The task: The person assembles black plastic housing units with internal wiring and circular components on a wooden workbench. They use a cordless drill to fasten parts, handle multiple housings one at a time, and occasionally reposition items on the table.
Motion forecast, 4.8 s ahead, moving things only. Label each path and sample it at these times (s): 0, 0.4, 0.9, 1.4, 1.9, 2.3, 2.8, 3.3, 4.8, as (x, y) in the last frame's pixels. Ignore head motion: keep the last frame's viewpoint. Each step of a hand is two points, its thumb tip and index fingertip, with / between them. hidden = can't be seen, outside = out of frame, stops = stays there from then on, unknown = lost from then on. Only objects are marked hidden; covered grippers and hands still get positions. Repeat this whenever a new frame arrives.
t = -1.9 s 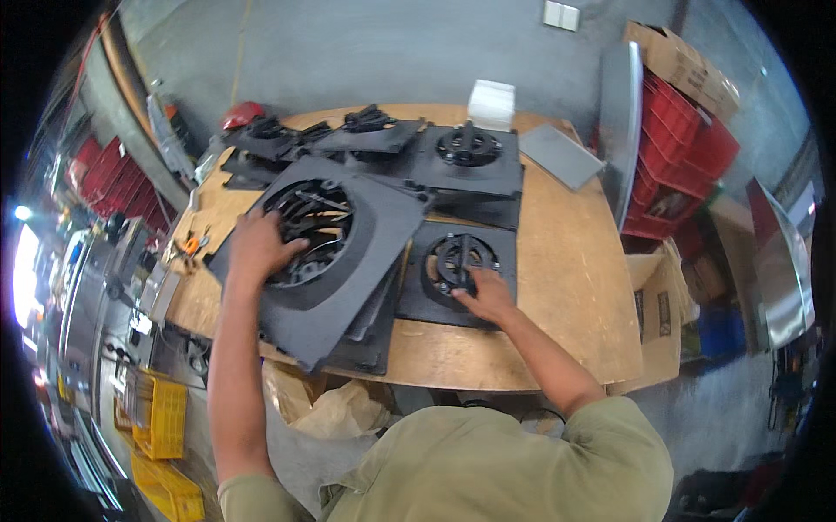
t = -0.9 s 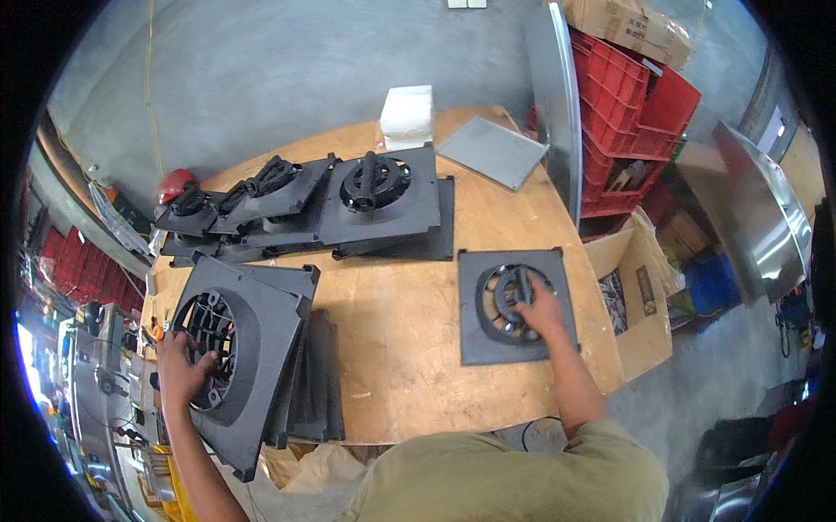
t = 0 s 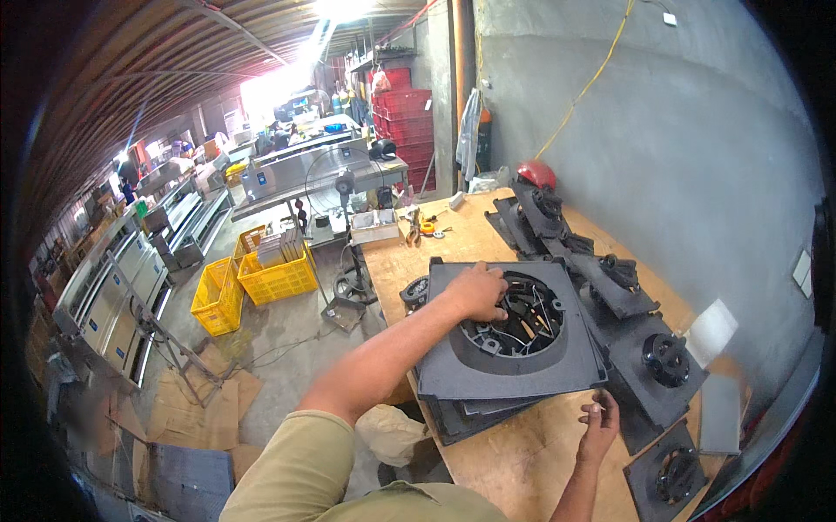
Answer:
left hand: (502, 318)/(491, 299) (503, 315)/(493, 298) (507, 307)/(495, 295) (511, 292)/(499, 280) (500, 408)/(520, 350) (499, 396)/(519, 342) (500, 405)/(521, 350) (506, 404)/(531, 347) outside
right hand: (594, 405)/(602, 391) (550, 390)/(557, 376) (536, 386)/(540, 373) (535, 380)/(538, 371) (531, 384)/(540, 370) (525, 383)/(540, 366) (515, 382)/(534, 366) (508, 378)/(525, 360) outside

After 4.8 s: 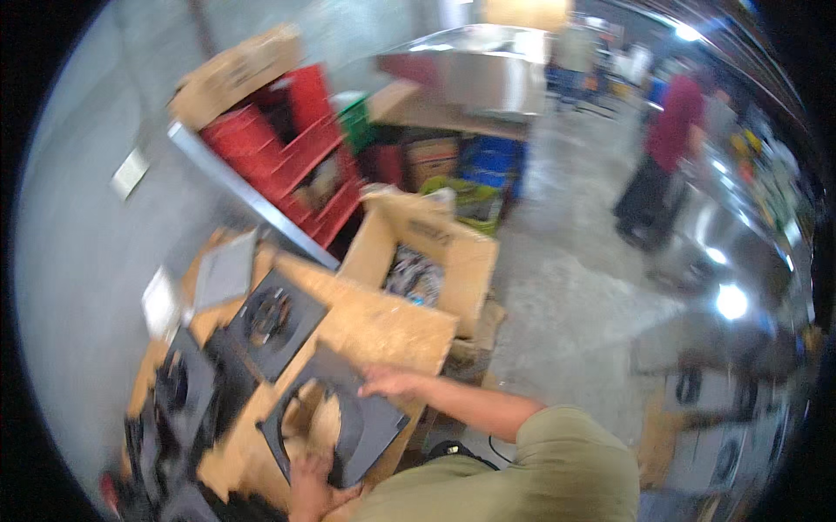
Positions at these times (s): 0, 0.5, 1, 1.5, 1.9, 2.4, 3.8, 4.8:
black square housing with empty round opening: (330, 420) (333, 433) (323, 444) (323, 467) stops
left hand: (361, 487)/(331, 447) (373, 467)/(354, 447) (368, 473)/(346, 460) (375, 489)/(341, 469) (376, 487)/(341, 468) (376, 488)/(343, 468) (374, 492)/(339, 472) outside
right hand: (358, 397)/(355, 378) (435, 412)/(432, 396) (461, 451)/(458, 438) (506, 447)/(512, 445) (492, 448)/(498, 448) (497, 450)/(504, 451) (493, 454)/(499, 456) (487, 412)/(491, 411)

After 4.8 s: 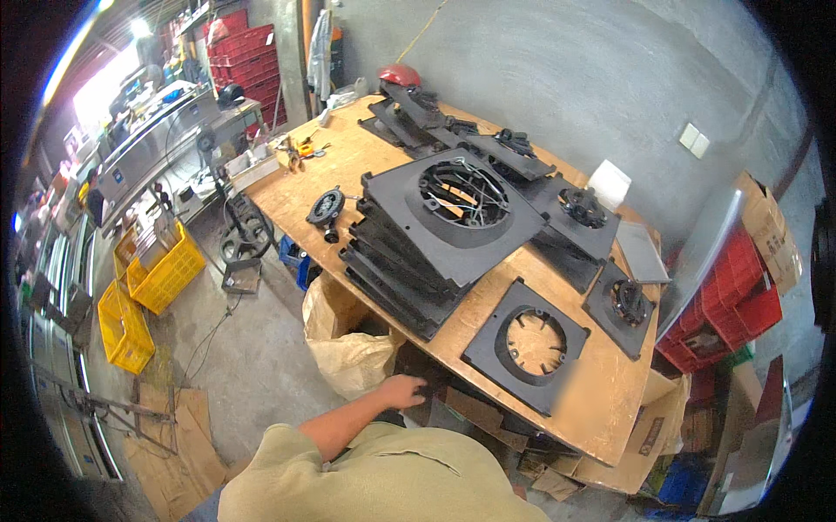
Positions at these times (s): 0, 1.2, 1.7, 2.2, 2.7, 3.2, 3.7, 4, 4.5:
large black housing with wired insert: (455, 209) (455, 209) (455, 209) (455, 209) (460, 208) (475, 219) (463, 217) stops
orange and black handled pliers: (291, 155) (291, 155) (292, 145) (358, 190) (457, 237) (466, 223) stops
left hand: (423, 401)/(423, 384) (303, 179)/(303, 173) (289, 153)/(291, 157) (324, 234)/(330, 222) (461, 181)/(488, 158) (498, 178)/(497, 176) (499, 178)/(488, 174) stops
right hand: (499, 480)/(495, 483) (404, 431)/(418, 437) (328, 315)/(348, 317) (327, 201)/(353, 194) (431, 249)/(444, 242) (467, 209)/(475, 213) (459, 213)/(468, 215) (461, 211)/(468, 220) (461, 217)/(467, 224)

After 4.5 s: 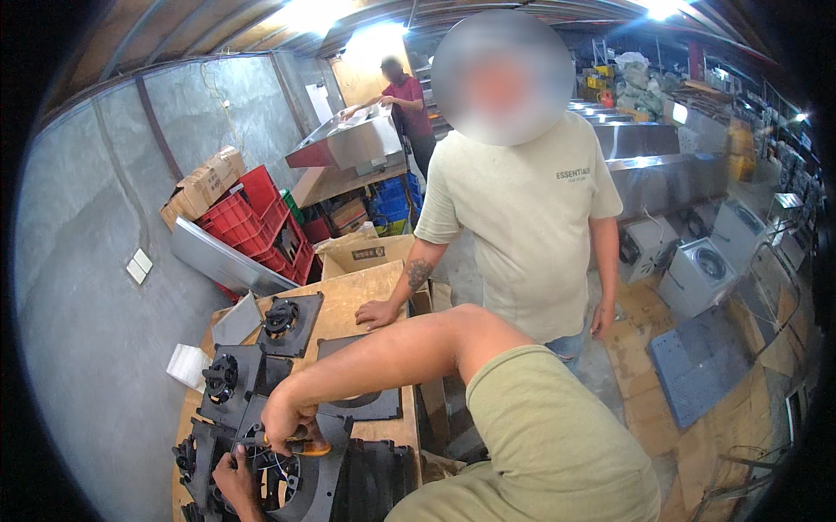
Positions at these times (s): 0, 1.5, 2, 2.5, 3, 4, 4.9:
orange and black handled pliers: (298, 446) (278, 443) (224, 424) (212, 436) (209, 436) (222, 448) (212, 410)
left hand: (238, 445)/(235, 468) (239, 453)/(237, 470) (243, 452)/(241, 470) (250, 452)/(249, 466) (252, 455)/(250, 467) (242, 460)/(241, 469) (228, 458)/(230, 470)
right hand: (289, 456)/(292, 452) (260, 448)/(266, 446) (213, 418)/(212, 406) (191, 414)/(186, 405) (192, 412)/(194, 421) (173, 424)/(182, 421) (178, 360)/(183, 364)

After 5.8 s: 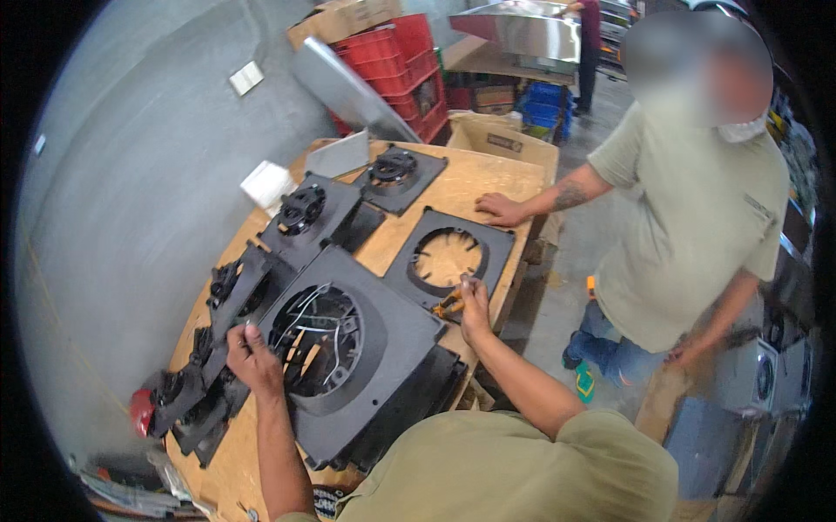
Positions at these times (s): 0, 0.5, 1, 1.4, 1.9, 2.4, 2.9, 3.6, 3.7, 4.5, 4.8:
orange and black handled pliers: (451, 304) (453, 342) stops
thin white tie wire: (312, 317) (312, 317) (313, 332) (314, 319) (314, 321) (314, 318) (313, 317) (305, 269) (302, 270) (298, 278) (312, 296)
left hand: (249, 323)/(251, 332) (264, 322)/(263, 332) (260, 322)/(259, 326) (249, 324)/(250, 333) (256, 322)/(255, 333) (257, 323)/(257, 333) (278, 319)/(266, 316) (321, 300)/(311, 289) (320, 304)/(310, 290) (320, 304)/(313, 288) (312, 311)/(305, 286)
right hand: (462, 285)/(466, 281) (408, 267)/(406, 259) (316, 296)/(319, 291) (318, 267)/(316, 264) (311, 279)/(313, 270) (315, 280)/(321, 273) (313, 272)/(322, 268) (316, 270)/(325, 275) (314, 274)/(321, 277) (325, 293)/(305, 274) (313, 293)/(316, 280)

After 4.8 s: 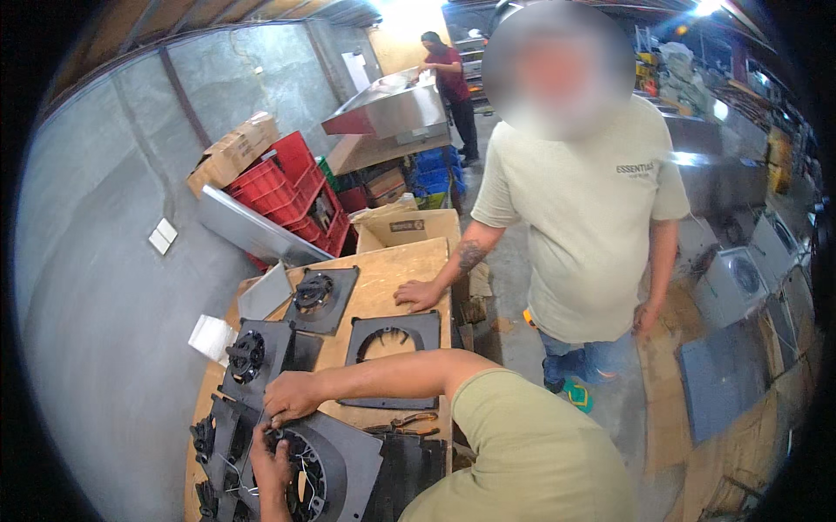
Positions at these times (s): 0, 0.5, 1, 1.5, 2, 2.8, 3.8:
left hand: (286, 443)/(271, 424) (283, 442)/(271, 424) (282, 441)/(269, 426) (283, 440)/(268, 426) (281, 441)/(264, 427) (259, 425)/(270, 430) (264, 430)/(271, 435)
right hand: (279, 427)/(278, 416) (279, 426)/(288, 416) (298, 421)/(287, 415) (299, 419)/(293, 417) (280, 434)/(276, 425) (272, 430)/(283, 413) (272, 432)/(286, 419)

